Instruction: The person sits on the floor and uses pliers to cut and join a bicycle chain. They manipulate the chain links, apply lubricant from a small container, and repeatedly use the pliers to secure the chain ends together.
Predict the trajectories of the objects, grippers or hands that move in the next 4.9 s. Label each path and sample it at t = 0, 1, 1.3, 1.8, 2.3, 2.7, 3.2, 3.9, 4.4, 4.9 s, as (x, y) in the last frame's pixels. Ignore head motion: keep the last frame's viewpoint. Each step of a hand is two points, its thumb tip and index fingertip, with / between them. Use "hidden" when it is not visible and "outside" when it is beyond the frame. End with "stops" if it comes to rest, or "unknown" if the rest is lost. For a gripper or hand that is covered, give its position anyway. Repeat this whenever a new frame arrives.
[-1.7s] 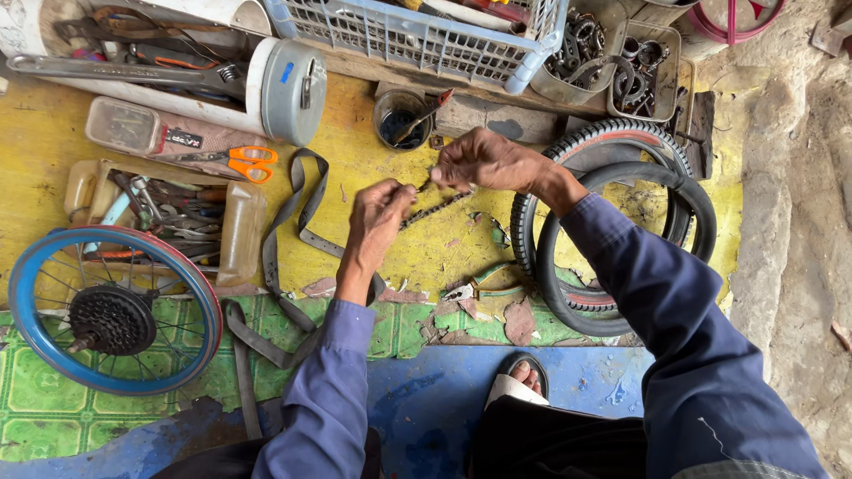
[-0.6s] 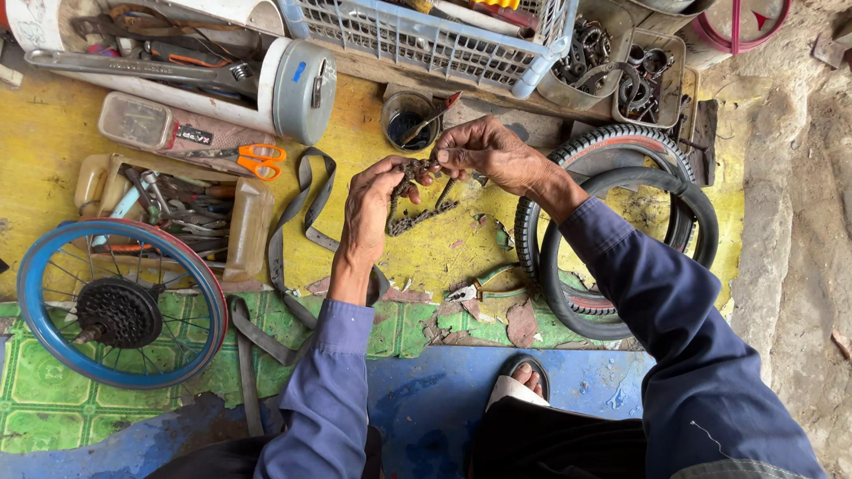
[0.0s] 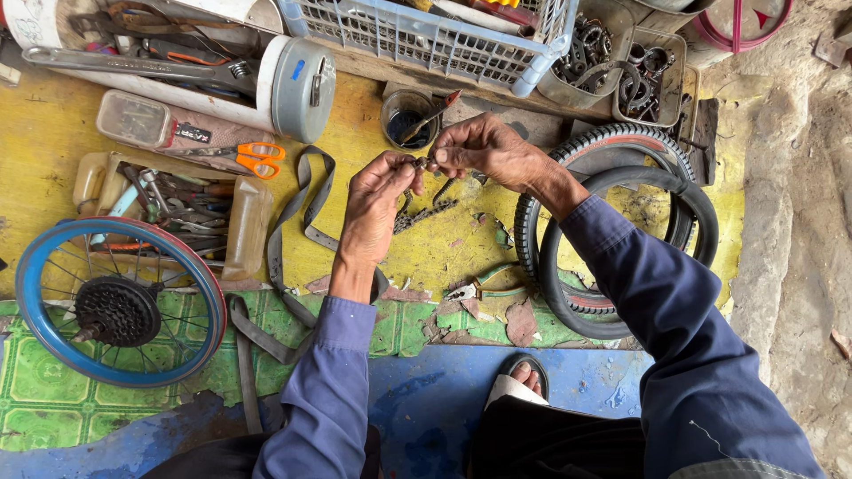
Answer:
left hand: (410, 169)/(418, 168) (411, 168)/(417, 183) (399, 164)/(411, 172) (406, 171)/(420, 175) (406, 167)/(414, 185) (394, 155)/(396, 167) (411, 154)/(437, 172) (415, 160)/(434, 181) (403, 161)/(408, 176) (404, 157)/(408, 170)
right hand: (439, 162)/(434, 167) (435, 174)/(439, 180) (439, 177)/(442, 186) (433, 165)/(429, 171) (439, 170)/(454, 182) (454, 159)/(452, 172) (454, 145)/(448, 162) (434, 164)/(442, 180) (446, 165)/(449, 176) (443, 168)/(436, 178)

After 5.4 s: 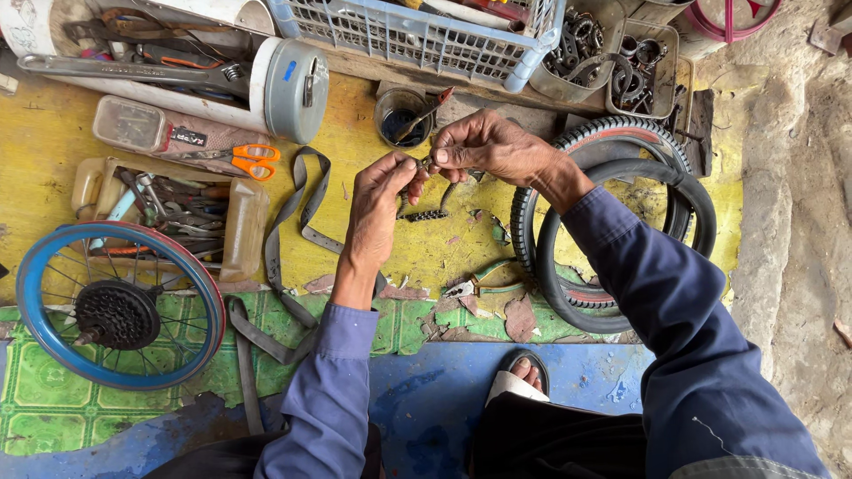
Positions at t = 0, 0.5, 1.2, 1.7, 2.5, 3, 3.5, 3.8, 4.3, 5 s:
dark metal bicycle chain: (427, 205) (431, 210) (427, 210) (429, 209) (422, 205) (428, 200) (428, 203) (422, 185) (416, 191) (428, 199)
left hand: (409, 164)/(420, 177) (414, 170)/(414, 190) (404, 170)/(411, 181) (411, 173)/(415, 184) (400, 162)/(410, 171) (406, 156)/(418, 177) (393, 156)/(399, 179) (411, 161)/(427, 173) (398, 164)/(415, 175) (401, 172)/(413, 184)
right hand: (438, 159)/(436, 170) (427, 174)/(445, 180) (434, 170)/(433, 176) (430, 171)/(427, 171) (440, 168)/(434, 175) (433, 161)/(441, 177) (444, 165)/(444, 172) (439, 151)/(433, 162) (437, 158)/(430, 171) (441, 151)/(440, 164)

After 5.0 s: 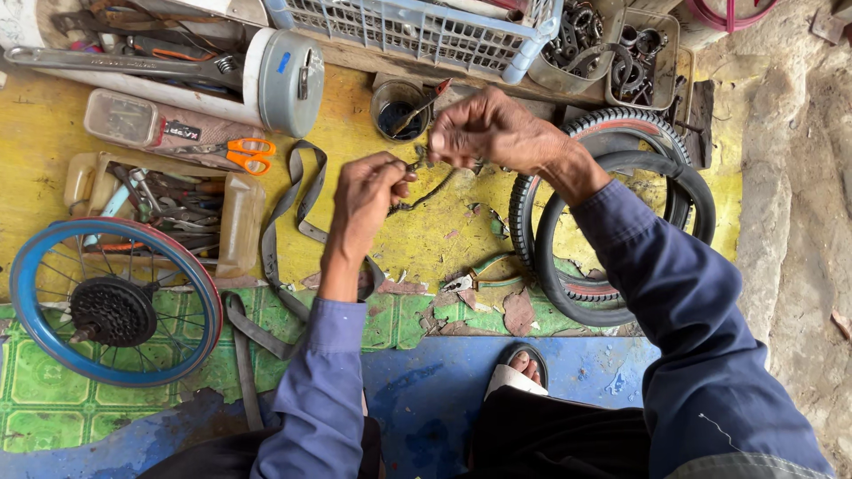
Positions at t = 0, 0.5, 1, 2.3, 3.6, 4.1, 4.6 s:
left hand: (398, 165)/(410, 177) (390, 149)/(394, 164) (383, 144)/(387, 163) (419, 158)/(431, 174) (413, 139)/(429, 160) (387, 129)/(395, 163) (398, 129)/(412, 155)
right hand: (439, 143)/(438, 157) (430, 161)/(441, 172) (436, 157)/(438, 176) (441, 160)/(441, 162) (433, 146)/(444, 166) (445, 157)/(440, 166) (437, 139)/(422, 146)

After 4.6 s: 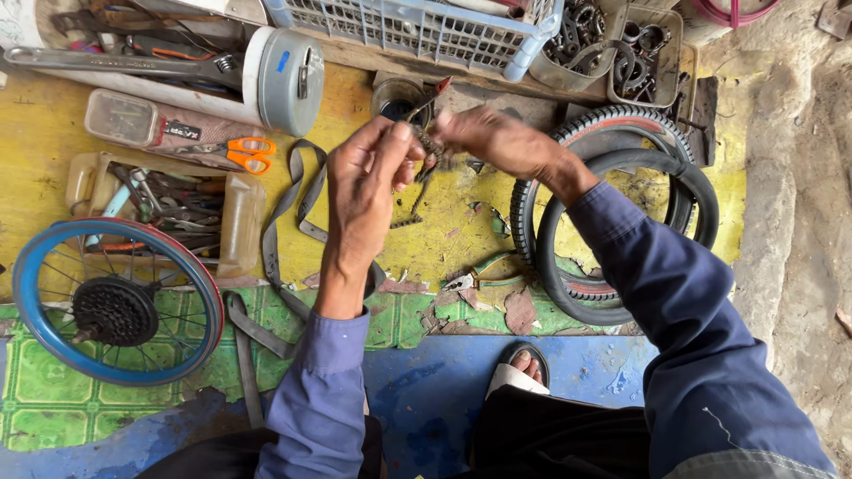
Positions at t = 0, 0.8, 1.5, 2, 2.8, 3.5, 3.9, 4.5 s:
dark metal bicycle chain: (425, 178) (443, 146) (431, 174) (398, 139) (437, 197) (403, 168) (414, 183) (425, 179)
left hand: (398, 128)/(412, 154) (443, 163)/(449, 187) (393, 120)/(413, 137) (251, 91)/(292, 105) (436, 149)/(430, 156) (306, 92)/(326, 114) (388, 122)/(403, 144) (407, 134)/(416, 149)
right hand: (437, 138)/(423, 145) (432, 146)/(421, 142) (430, 147)/(421, 155) (446, 142)/(436, 127) (447, 179)/(432, 182) (474, 192)/(464, 176) (441, 144)/(427, 139) (459, 123)/(453, 131)

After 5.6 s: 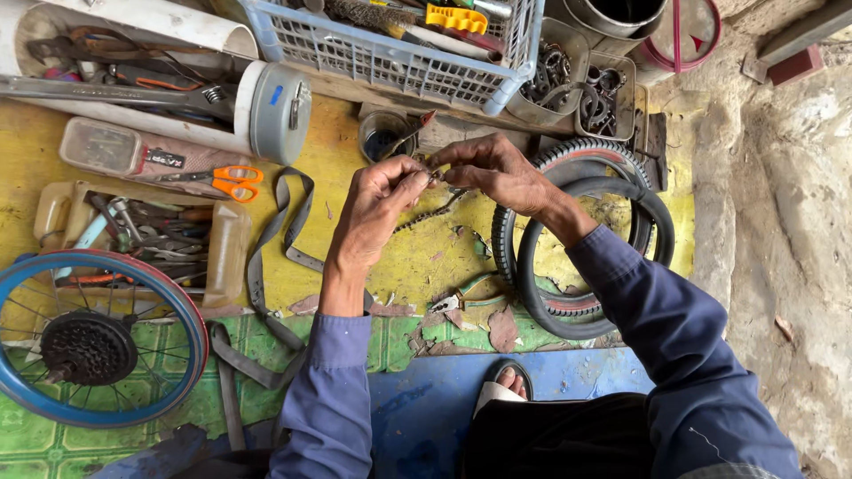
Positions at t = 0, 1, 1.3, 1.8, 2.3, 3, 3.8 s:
dark metal bicycle chain: (434, 205) (425, 214) (430, 216) (436, 216) (424, 219) (432, 226) (424, 193)
left hand: (423, 176)/(428, 187) (414, 183)/(413, 194) (418, 189)/(415, 203) (425, 190)/(425, 199) (409, 182)/(410, 194) (418, 156)/(405, 181) (366, 107)/(359, 151)
right hand: (451, 178)/(439, 175) (439, 183)/(440, 187) (439, 186)/(441, 188) (448, 186)/(445, 190) (459, 190)/(457, 195) (456, 174)/(454, 188) (490, 122)/(488, 161)

